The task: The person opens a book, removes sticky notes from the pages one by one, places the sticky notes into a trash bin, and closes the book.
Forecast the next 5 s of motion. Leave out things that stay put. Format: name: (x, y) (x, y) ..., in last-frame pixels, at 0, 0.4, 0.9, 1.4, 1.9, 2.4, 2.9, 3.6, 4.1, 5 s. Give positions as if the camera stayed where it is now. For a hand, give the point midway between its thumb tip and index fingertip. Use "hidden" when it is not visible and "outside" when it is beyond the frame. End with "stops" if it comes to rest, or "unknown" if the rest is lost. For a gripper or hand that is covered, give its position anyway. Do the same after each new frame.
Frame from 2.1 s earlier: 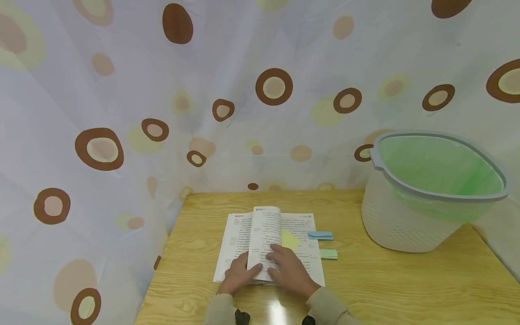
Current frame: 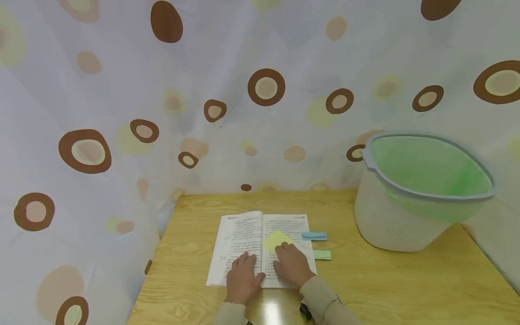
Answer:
yellow sticky note: (278, 242) (278, 242) (278, 242) (278, 242) (278, 242) (278, 242) (274, 240) (274, 238) (275, 237) (288, 218)
right hand: (282, 252) (282, 237) (282, 234) (282, 235) (284, 235) (283, 242) (283, 241) (285, 236) (287, 232) (293, 218)

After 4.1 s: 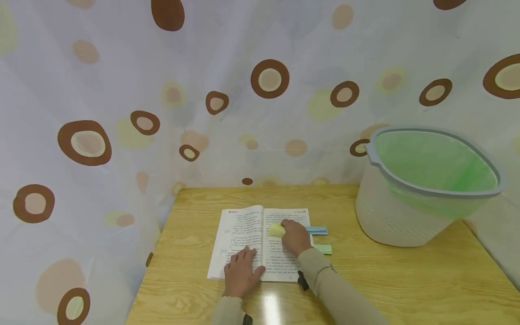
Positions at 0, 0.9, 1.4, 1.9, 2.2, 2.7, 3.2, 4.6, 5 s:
yellow sticky note: (278, 231) (290, 213) (322, 195) (403, 164) (442, 158) (427, 161) (419, 164) hidden hidden
right hand: (289, 226) (294, 212) (326, 193) (406, 167) (443, 159) (432, 166) (424, 167) (433, 172) (421, 180)

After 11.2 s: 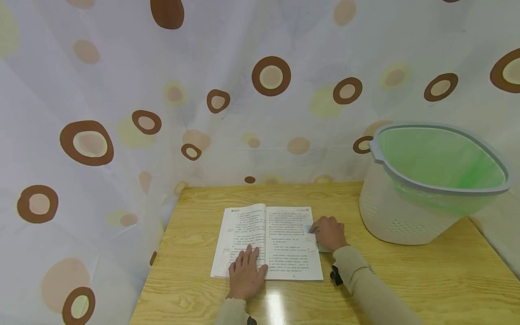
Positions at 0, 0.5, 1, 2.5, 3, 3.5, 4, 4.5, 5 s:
folded blue sticky note strip: (310, 228) (317, 228) (324, 211) (441, 162) (442, 163) (442, 166) (442, 164) (439, 166) hidden
right hand: (318, 230) (322, 228) (324, 211) (434, 161) (438, 162) stops

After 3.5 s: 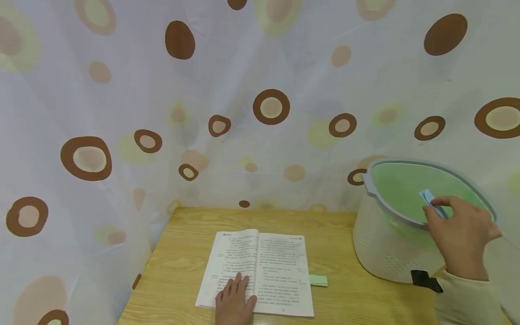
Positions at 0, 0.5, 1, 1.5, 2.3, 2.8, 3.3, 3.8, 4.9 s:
right hand: (430, 202) (430, 202) (429, 204) (430, 200) (440, 205) (433, 211) (417, 220) (400, 222) (315, 265)

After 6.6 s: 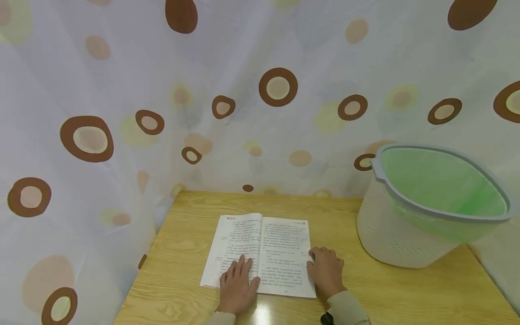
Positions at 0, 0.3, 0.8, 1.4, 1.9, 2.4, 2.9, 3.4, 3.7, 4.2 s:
left hand: (261, 263) (260, 263) (261, 264) (261, 262) (260, 262) (258, 257) (258, 258) (250, 257) (256, 260) (257, 259)
right hand: (313, 254) (313, 254) (313, 256) (313, 250) (289, 249) (272, 259) (262, 260) (271, 260) (268, 260) (270, 271)

